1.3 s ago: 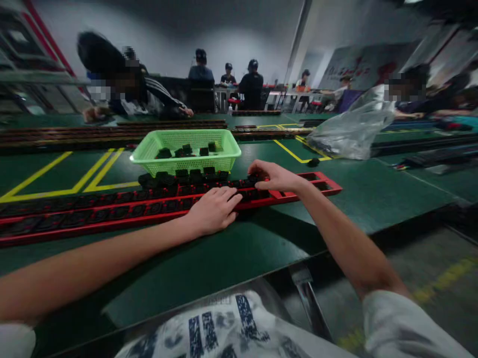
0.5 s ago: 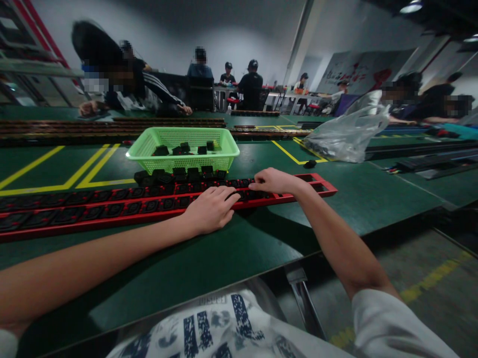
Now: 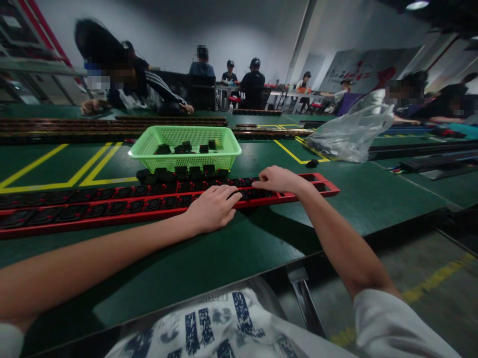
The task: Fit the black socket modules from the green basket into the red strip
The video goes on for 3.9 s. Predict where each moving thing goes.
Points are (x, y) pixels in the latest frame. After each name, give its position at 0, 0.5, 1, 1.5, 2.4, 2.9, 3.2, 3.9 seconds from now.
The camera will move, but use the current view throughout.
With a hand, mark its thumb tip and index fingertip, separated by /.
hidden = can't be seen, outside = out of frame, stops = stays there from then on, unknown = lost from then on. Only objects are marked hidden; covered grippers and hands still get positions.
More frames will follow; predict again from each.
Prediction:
right hand: (253, 184)/(268, 188) (250, 181)/(265, 189) (251, 185)/(264, 189) (252, 182)/(263, 187) (254, 176)/(261, 182) stops

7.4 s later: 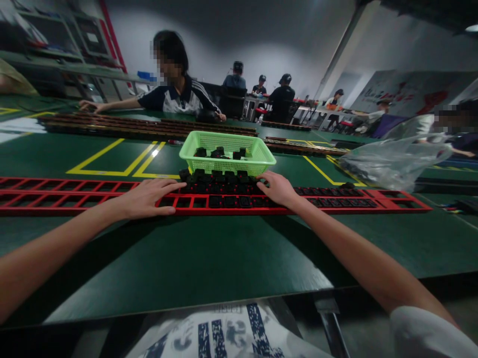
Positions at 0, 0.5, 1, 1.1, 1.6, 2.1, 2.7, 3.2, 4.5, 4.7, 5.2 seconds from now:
long red slotted strip: (239, 200) (230, 203) stops
black socket module: (184, 175) (183, 176) (185, 177) (184, 175) (183, 178) (196, 183) (199, 193) (199, 199) stops
black socket module: (262, 182) (258, 181) (256, 181) (256, 182) (256, 179) (244, 183) (221, 195) (220, 200) stops
left hand: (175, 207)/(184, 185) (189, 192)/(190, 183) (189, 193)/(191, 184) (189, 193)/(192, 184) (190, 192)/(192, 183) (197, 195)/(203, 179) (198, 199)/(206, 184) (190, 202)/(207, 197) (199, 204)/(206, 193) (200, 204)/(206, 194) (200, 199)/(207, 199)
right hand: (257, 182)/(255, 180) (255, 184)/(251, 178) (261, 182)/(249, 179) (262, 182)/(248, 179) (256, 181)/(249, 172) (243, 185)/(233, 176) (219, 204)/(214, 200) (219, 203)/(212, 199) (218, 203)/(213, 204) stops

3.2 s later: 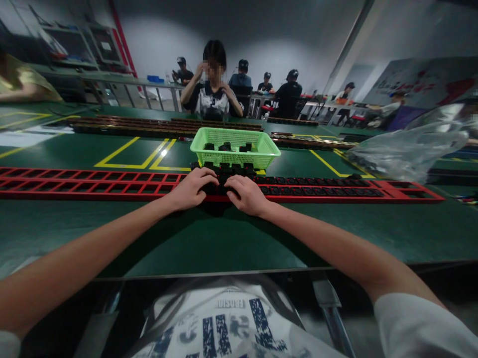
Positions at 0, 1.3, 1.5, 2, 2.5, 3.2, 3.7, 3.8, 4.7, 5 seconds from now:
left hand: (202, 191)/(217, 186) (210, 193)/(216, 184) (211, 192)/(216, 185) stops
right hand: (228, 191)/(222, 189) (227, 192)/(223, 193) (227, 192)/(223, 193) (227, 192)/(223, 194) (227, 192)/(223, 195) (236, 178)/(238, 174) (239, 179)/(244, 174) stops

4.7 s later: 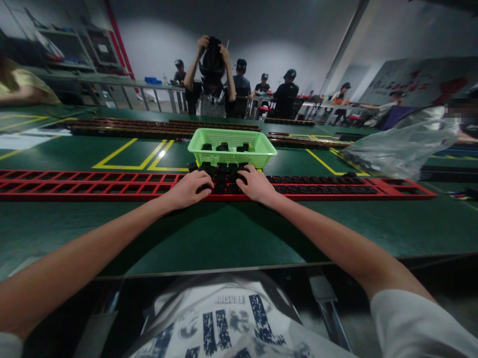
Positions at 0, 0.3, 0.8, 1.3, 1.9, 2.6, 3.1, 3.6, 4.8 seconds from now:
black socket module: hidden hidden hidden hidden (245, 169) (245, 173) (227, 183) (218, 190) (196, 184)
left hand: (211, 189)/(212, 190) (211, 189)/(212, 191) (211, 189)/(212, 190) (211, 189)/(212, 190) (211, 190)/(213, 190) (212, 190)/(213, 190) (214, 194)/(223, 174) (216, 199)/(224, 184) (193, 191)/(200, 184)
right hand: (237, 179)/(237, 173) (238, 178)/(241, 172) (237, 179)/(237, 175) (238, 177)/(238, 181) (243, 166)/(240, 176) (241, 173)/(237, 169) (230, 190)/(220, 180) (222, 197)/(218, 183) (225, 198)/(218, 198)

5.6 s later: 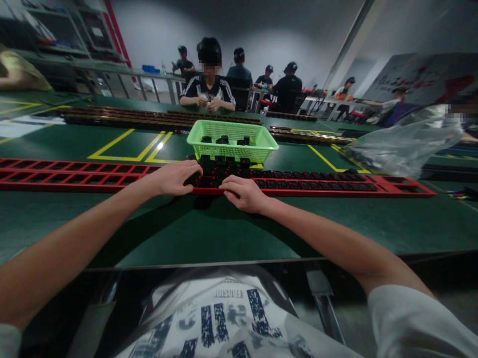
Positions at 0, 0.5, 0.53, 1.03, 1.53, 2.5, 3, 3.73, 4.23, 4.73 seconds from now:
long red slotted strip: (234, 182) (234, 182) (234, 182) (234, 182) (234, 182) (234, 183) (232, 181) (236, 181) (236, 189) (258, 196)
black socket module: (192, 179) (191, 179) (191, 179) (184, 173) (185, 177) hidden hidden hidden hidden hidden
left hand: (191, 185)/(198, 178) (191, 185)/(199, 178) (192, 185)/(199, 178) (177, 174)/(181, 173) (182, 180)/(177, 183) (176, 180)/(175, 179) (183, 179)/(179, 181) (185, 178)/(177, 182) unknown
right hand: (224, 191)/(217, 192) (224, 192)/(217, 192) (224, 192)/(217, 192) (224, 192)/(216, 192) (223, 191)/(217, 191) (220, 194)/(218, 178) (220, 194)/(224, 176) (255, 200)/(244, 166) (255, 208)/(246, 174) (279, 217)/(266, 182)

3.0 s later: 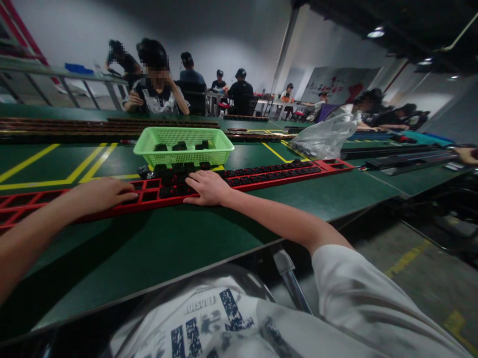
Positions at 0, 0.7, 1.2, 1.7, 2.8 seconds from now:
long red slotted strip: (190, 186) (195, 185) (196, 193) (218, 196) (231, 193)
right hand: (182, 201)/(184, 182) (220, 200)/(205, 169) (220, 208)/(207, 176) (244, 211)/(227, 181) (202, 197)/(200, 191)

